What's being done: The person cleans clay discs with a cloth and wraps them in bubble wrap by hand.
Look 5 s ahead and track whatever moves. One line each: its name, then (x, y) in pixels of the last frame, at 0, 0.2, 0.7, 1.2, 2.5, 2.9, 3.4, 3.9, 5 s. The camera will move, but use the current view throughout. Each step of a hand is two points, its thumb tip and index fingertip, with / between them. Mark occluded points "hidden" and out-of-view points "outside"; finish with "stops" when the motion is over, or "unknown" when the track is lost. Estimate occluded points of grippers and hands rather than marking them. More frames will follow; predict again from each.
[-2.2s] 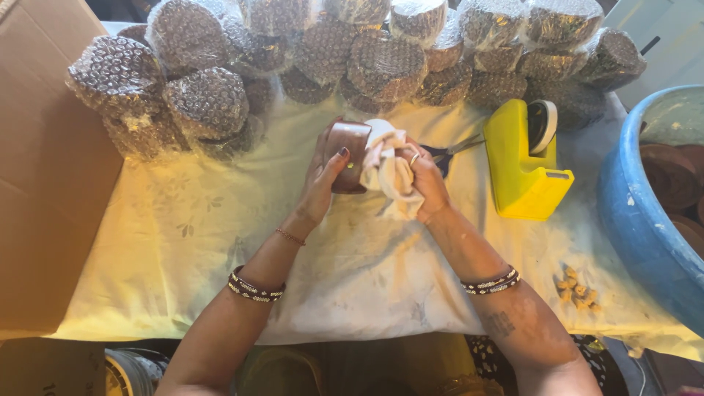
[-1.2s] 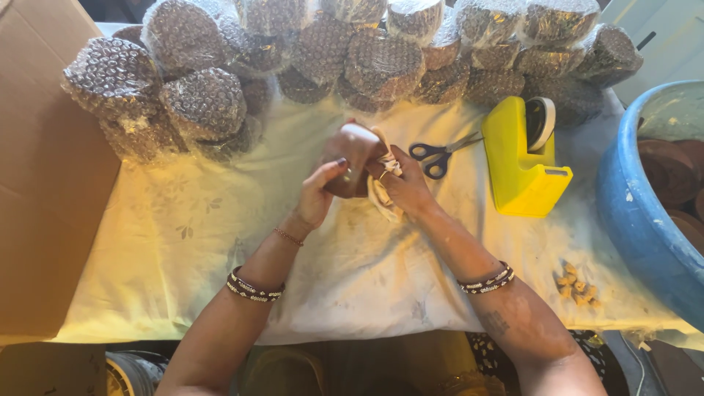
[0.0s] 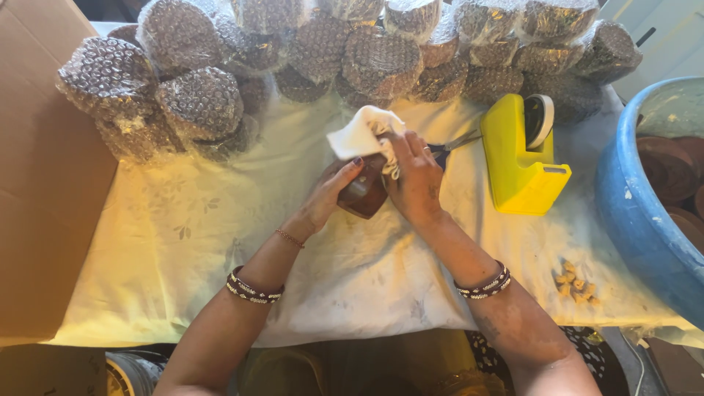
brown wooden coaster holder: (361, 185) (356, 163) (358, 180) (353, 169) (353, 178) (338, 170) (359, 179) (366, 197) (325, 151)
white cleaning cloth: (367, 134) (396, 141) (383, 132) (384, 176) (367, 183) (358, 149) (378, 151) (362, 145) (374, 170)
left hand: (356, 162)/(369, 158) (338, 152)/(350, 143) (349, 156)/(367, 145) (341, 155)/(345, 125) (345, 157)/(356, 137) (328, 147)/(333, 125) (365, 173)/(365, 135) (365, 171)/(376, 159) (276, 130)/(319, 115)
right hand: (389, 172)/(387, 137) (391, 147)/(393, 140) (390, 168)/(391, 136) (380, 179)/(377, 154) (368, 200)/(357, 193) (378, 182)/(372, 153) (382, 178)/(379, 155) (383, 175)/(380, 148) (371, 170)/(381, 122)

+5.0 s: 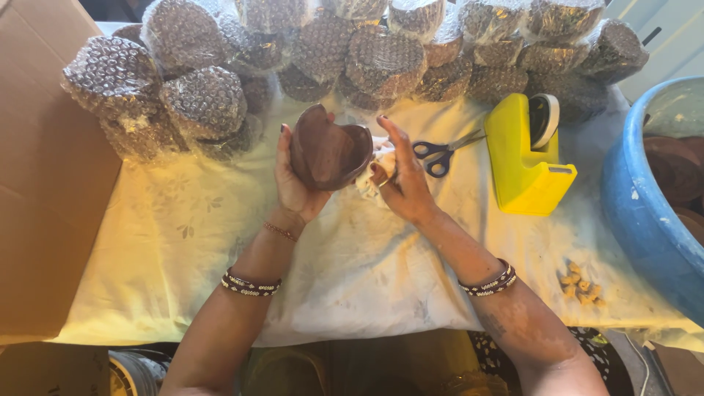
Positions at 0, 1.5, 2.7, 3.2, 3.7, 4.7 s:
brown wooden coaster holder: (329, 148) (363, 175) (336, 154) (351, 164) (330, 141) (364, 168)
white cleaning cloth: (377, 168) (384, 177) (341, 182) (379, 186) (369, 147) (373, 172)
left hand: (280, 127)/(323, 113) (360, 163)/(361, 136) (317, 138)/(322, 117) (342, 155)/(347, 124) (315, 138)/(331, 129) (367, 168)/(359, 127)
right hand: (375, 168)/(385, 120) (381, 175)/(380, 155) (370, 182)/(368, 161) (377, 162)/(379, 152) (382, 160)/(388, 140) (379, 184)/(367, 155)

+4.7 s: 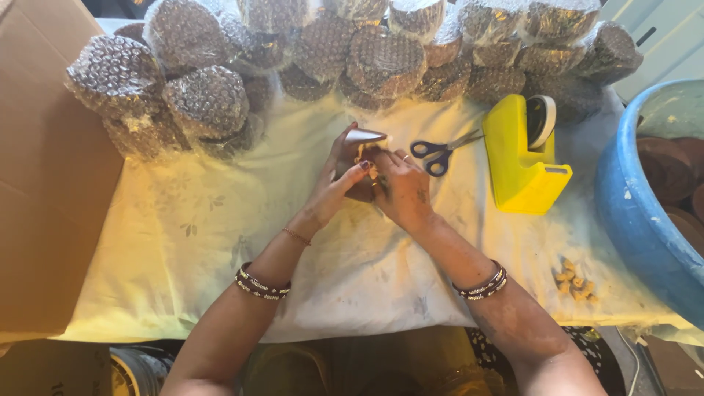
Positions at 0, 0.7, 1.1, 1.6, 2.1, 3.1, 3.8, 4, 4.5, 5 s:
brown wooden coaster holder: (362, 165) (358, 165) (349, 158) (371, 170) (367, 172) (363, 168) (366, 170) (374, 175) (371, 178) (368, 177)
white cleaning cloth: (372, 168) (380, 210) (384, 142) (388, 183) (393, 158) (377, 198) (441, 116) (421, 111) (447, 131) (468, 142)
left hand: (365, 165)/(357, 123) (352, 157)/(358, 138) (346, 146)/(359, 130) (373, 180)/(366, 127) (365, 162)/(367, 135) (361, 162)/(363, 127) (337, 146)/(354, 134) (347, 157)/(350, 137) (345, 155)/(339, 130) (355, 160)/(354, 135)
right hand: (377, 180)/(366, 152) (368, 193)/(359, 175) (392, 159)/(389, 138) (379, 160)/(381, 150) (392, 166)/(389, 137) (375, 182)/(373, 152) (438, 121)/(448, 111) (419, 137)/(426, 121) (419, 142)/(441, 106) (362, 181)/(369, 155)

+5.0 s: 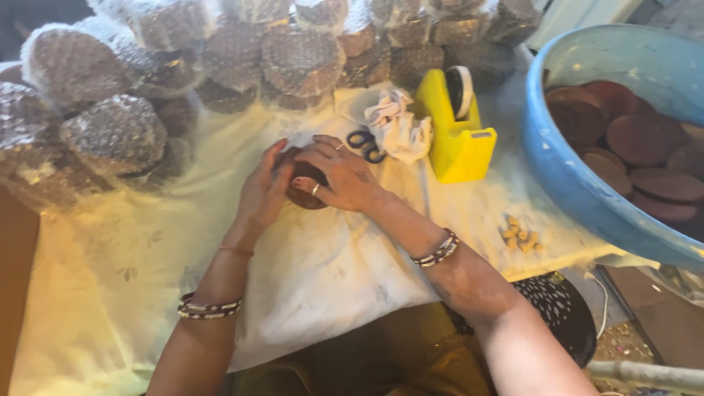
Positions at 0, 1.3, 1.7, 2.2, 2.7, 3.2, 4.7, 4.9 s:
light brown disc: hidden hidden hidden hidden hidden (572, 109) (463, 155) (402, 184)
dark brown disc: hidden hidden hidden hidden hidden hidden (465, 159) (401, 188)
dark reddish-brown disc: hidden hidden hidden hidden hidden hidden (465, 165) (400, 193)
right hand: (299, 184)/(301, 157) (598, 168)/(611, 143) (598, 165)/(589, 154) (602, 140)/(610, 130) (563, 140)/(580, 91) (558, 133)/(582, 109) (469, 169)/(458, 136) (411, 195)/(397, 164)

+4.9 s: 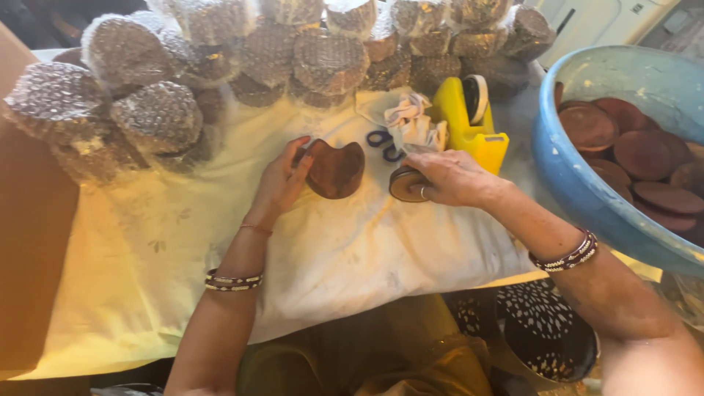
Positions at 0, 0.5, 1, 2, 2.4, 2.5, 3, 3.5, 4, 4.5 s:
light brown disc: (411, 183) (340, 132) (332, 154) (307, 154) (264, 139) (256, 138) (270, 140) (305, 151) (333, 163) (335, 154)
dark brown disc: (410, 186) (340, 129) (335, 151) (325, 145) (307, 141) (299, 135) (314, 148) (367, 119) (355, 130) (356, 128)
dark reddish-brown disc: (410, 189) (338, 124) (335, 144) (330, 138) (348, 124) (338, 144) (333, 161) (333, 161) hidden hidden
left hand: (311, 156)/(307, 138) (332, 165)/(307, 118) (354, 181)/(306, 115) (308, 146)/(300, 119) (248, 130)/(255, 106) (233, 128)/(246, 105) (251, 130)/(261, 106) (334, 164)/(288, 111) (331, 173)/(320, 128) (333, 170)/(334, 154)
right hand: (419, 193)/(408, 164) (341, 139)/(348, 114) (332, 166)/(344, 143) (351, 142)/(351, 133) (372, 120)/(370, 114) (361, 130)/(365, 120) (345, 139)/(344, 126) (383, 116)/(383, 119) (368, 123)/(371, 124) (370, 121)/(373, 123)

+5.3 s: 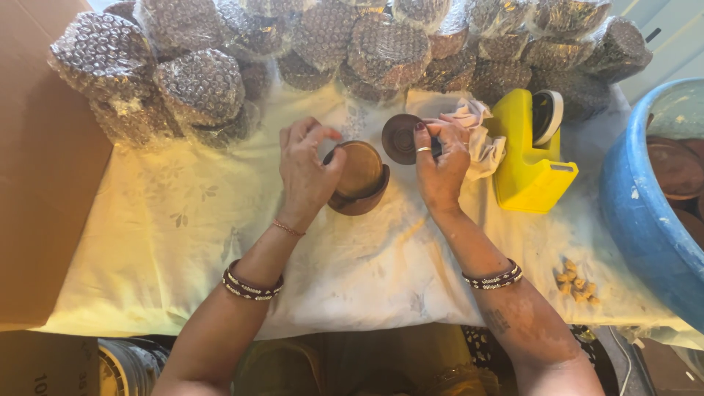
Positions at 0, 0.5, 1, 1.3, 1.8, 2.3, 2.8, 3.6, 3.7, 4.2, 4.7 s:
brown wooden coaster holder: (357, 185) (357, 185) (354, 184) (349, 185) (359, 182) (353, 183) (347, 177) (359, 167) stops
dark brown disc: (406, 139) (355, 171) (355, 172) (348, 171) (356, 179) (353, 180) (346, 176) (366, 167) stops
left hand: (338, 149)/(337, 138) (326, 130)/(336, 124) (348, 145)/(347, 131) (347, 143)/(352, 129) (372, 188)/(357, 184) (368, 180)/(366, 163) (335, 156)/(330, 136) (67, 317)/(43, 313) outside outside (48, 315)/(33, 324)
right hand: (420, 129)/(421, 132) (385, 149)/(383, 144) (371, 158)/(372, 153) (353, 182)/(356, 167) (326, 227)/(331, 192) (333, 224)/(327, 180) (338, 210)/(340, 159) (357, 188)/(370, 145) stops

